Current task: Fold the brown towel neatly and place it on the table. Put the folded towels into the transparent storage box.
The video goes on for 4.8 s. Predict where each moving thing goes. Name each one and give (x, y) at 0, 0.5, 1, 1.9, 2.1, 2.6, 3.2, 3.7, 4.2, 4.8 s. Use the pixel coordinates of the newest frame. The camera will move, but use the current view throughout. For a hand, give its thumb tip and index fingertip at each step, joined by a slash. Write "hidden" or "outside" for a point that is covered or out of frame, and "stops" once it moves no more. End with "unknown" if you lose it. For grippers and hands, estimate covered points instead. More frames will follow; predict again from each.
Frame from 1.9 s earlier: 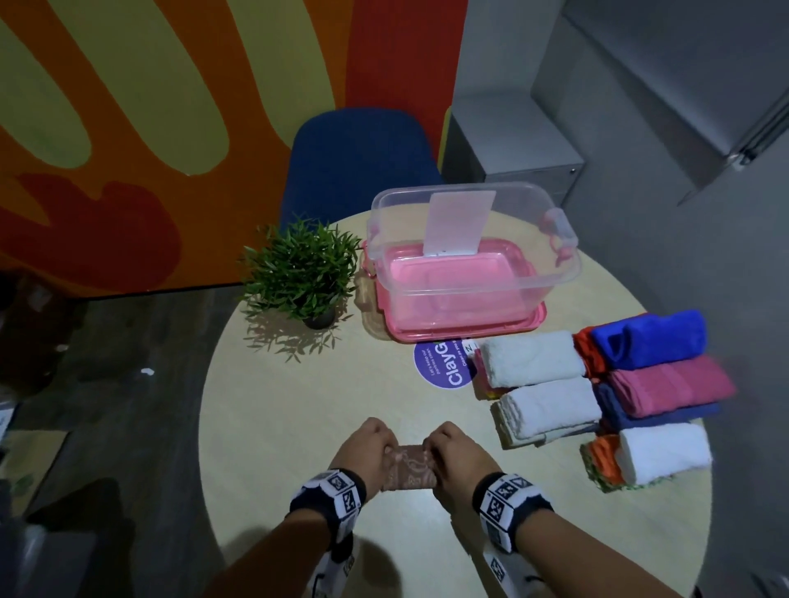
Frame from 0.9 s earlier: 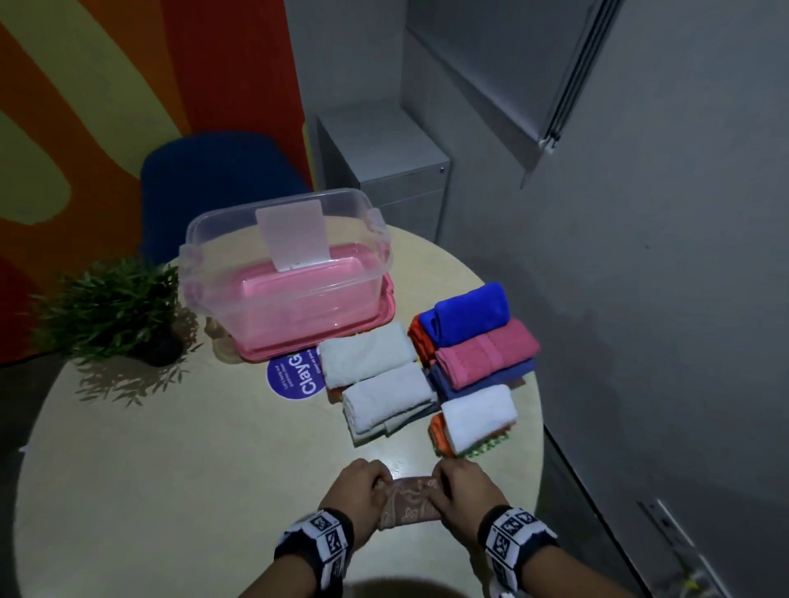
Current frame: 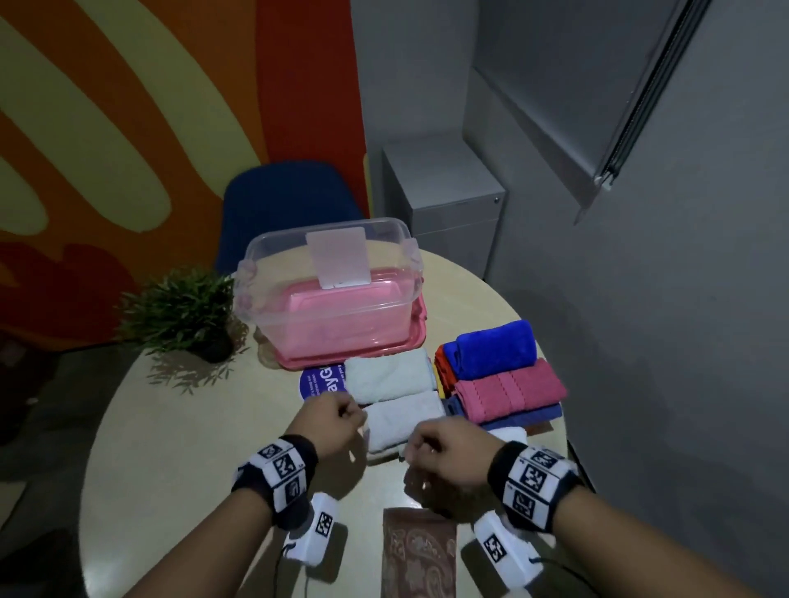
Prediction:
brown patterned towel: (419, 552) (404, 541) (422, 529) (446, 514) (490, 444) (488, 440) stops
transparent storage box: (330, 287) (330, 287) (330, 287) (330, 287) (330, 287) (330, 287) (330, 287) (331, 287) (320, 261) (198, 443)
left hand: (359, 411)/(354, 425) (385, 560)/(394, 548) (398, 519)/(398, 527) (432, 495)/(427, 486) (462, 422)/(462, 428) (468, 422)/(456, 415) (416, 394)/(411, 391) (250, 302)/(230, 298) (219, 299)/(221, 297) (32, 456)/(49, 477)
right hand: (413, 453)/(408, 458) (424, 565)/(412, 564) (449, 527)/(445, 532) (444, 524)/(458, 514) (505, 435)/(500, 428) (503, 429)/(524, 429) (499, 397)/(509, 393) (402, 293)/(425, 279) (402, 271)/(417, 276) (322, 433)/(315, 406)

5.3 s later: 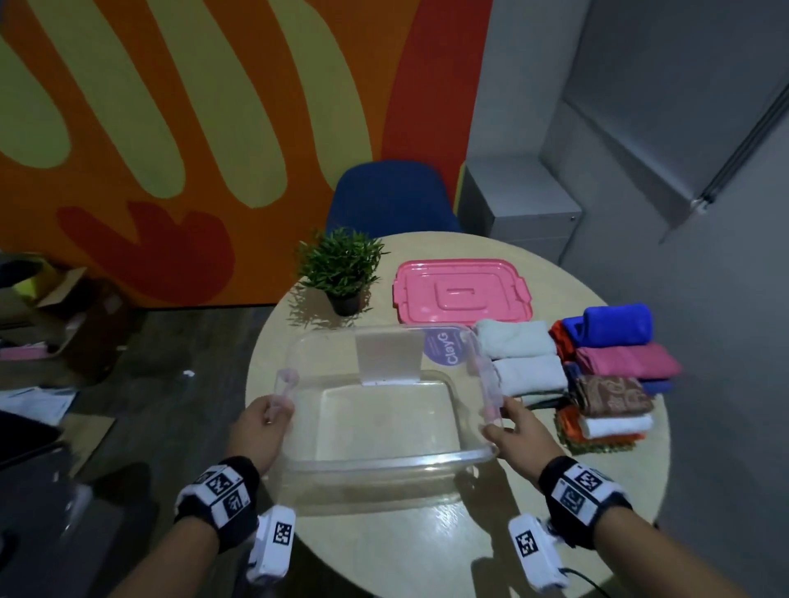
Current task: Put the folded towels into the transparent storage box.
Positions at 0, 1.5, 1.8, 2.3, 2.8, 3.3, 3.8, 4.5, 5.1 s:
brown patterned towel: (613, 395) (605, 395) (609, 401) (620, 321) (409, 309) (331, 370) (341, 372) (340, 366) (341, 361)
white, orange and green towel stack: (609, 429) (613, 426) (615, 431) (625, 361) (416, 343) (347, 398) (353, 401) (350, 397) (347, 391)
left hand: (289, 403)/(291, 411) (600, 382)/(572, 408) (606, 388)/(580, 410) (617, 307)/(585, 326) (405, 295)/(399, 312) (308, 349)/(299, 330) (296, 363)/(301, 327) (306, 350)/(303, 326) (304, 362)/(307, 324)
right hand: (483, 430)/(481, 412) (628, 380)/(607, 405) (626, 402)/(608, 412) (638, 325)/(607, 336) (419, 319)/(417, 327) (343, 367)/(358, 361) (349, 373)/(361, 385) (353, 360)/(347, 377) (349, 359)/(348, 374)

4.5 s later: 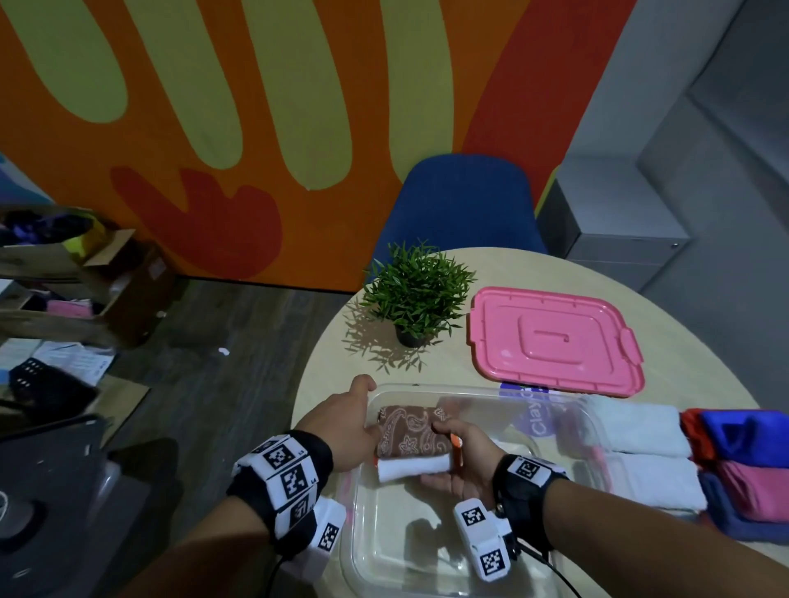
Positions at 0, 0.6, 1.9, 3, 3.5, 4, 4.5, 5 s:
white, orange and green towel stack: (415, 466) (412, 457) (438, 451) stops
blue and red towel stack: (740, 438) (740, 438) (740, 438) (745, 429) (698, 435) (687, 431) (729, 408) outside
left hand: (380, 422)/(376, 383) (376, 437)/(381, 380) (403, 404)/(405, 360) outside/(722, 393) (753, 413)/(673, 418) (732, 400)/(664, 409) (788, 377)/(735, 388) outside
right hand: (428, 429)/(415, 442) (423, 424)/(417, 439) (459, 438)/(459, 439) outside (788, 425)/(754, 435) (766, 417)/(750, 437) outside/(766, 402) outside

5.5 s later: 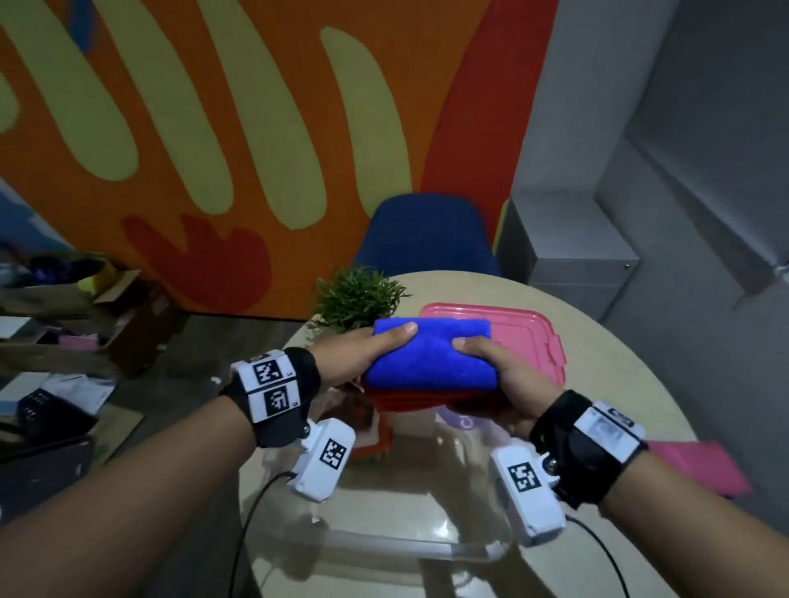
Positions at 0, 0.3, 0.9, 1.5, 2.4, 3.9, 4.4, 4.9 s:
blue and red towel stack: (432, 361) (335, 438) (328, 462) (338, 471) (329, 479) (352, 476) stops
pink and navy towel stack: (699, 466) (699, 466) (699, 466) (699, 466) (699, 466) (699, 466) (699, 466) (667, 473)
left hand: (420, 323)/(420, 345) (320, 370)/(308, 386) (321, 455)/(320, 426) (322, 430)/(333, 397) (330, 436)/(331, 404) (431, 372)/(426, 379) (666, 443)/(606, 465) (663, 464)/(637, 500)
right hand: (450, 351)/(439, 351) (359, 417)/(361, 422) (351, 456)/(358, 468) (369, 463)/(379, 476) (346, 481)/(368, 474) (454, 372)/(472, 384) (706, 433)/(726, 428) (691, 457)/(689, 472)

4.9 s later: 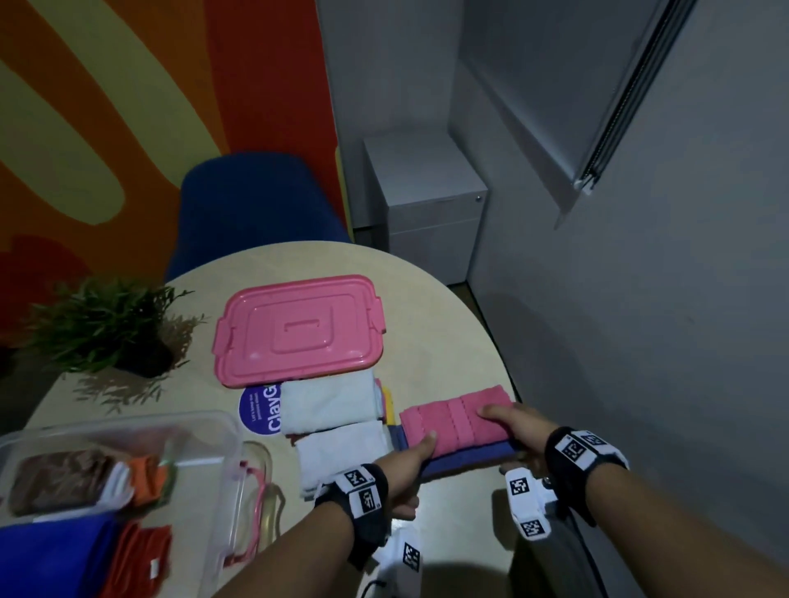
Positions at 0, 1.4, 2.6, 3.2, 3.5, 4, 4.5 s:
pink and navy towel stack: (457, 429) (350, 365) (154, 477) (146, 488) (174, 476) (153, 489) (153, 489)
white and grey towel stack: (340, 454) (340, 454) (340, 454) (340, 454) (340, 454) (340, 454) (356, 453)
left hand: (440, 428)/(426, 469) (266, 377)/(295, 382) (89, 510)/(126, 479) (58, 525)/(106, 487) (85, 523)/(131, 490) (153, 442)/(154, 455) (323, 440)/(293, 429)
right hand: (472, 410)/(484, 418) (351, 366)/(348, 345) (155, 463)/(202, 445) (176, 518)/(186, 483) (208, 534)/(214, 485) (209, 394)/(219, 400) (371, 427)/(412, 414)

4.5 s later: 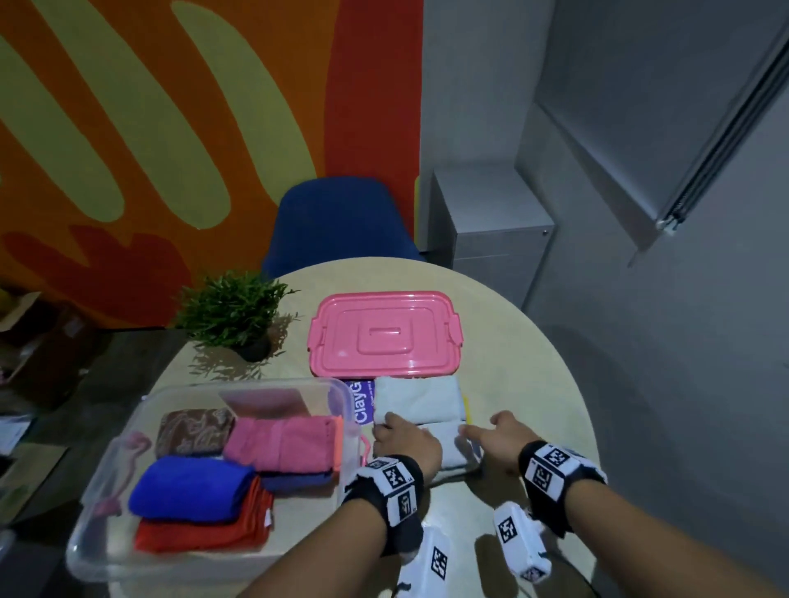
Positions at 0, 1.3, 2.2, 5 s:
white and grey towel stack: (446, 449) (474, 409) (255, 513) (259, 521)
left hand: (421, 430)/(391, 418) (460, 395)/(429, 401) (260, 500)/(266, 485) (231, 475)/(224, 473)
right hand: (461, 426)/(494, 422) (491, 404)/(487, 406) (290, 493)/(308, 476) (283, 468)/(270, 480)

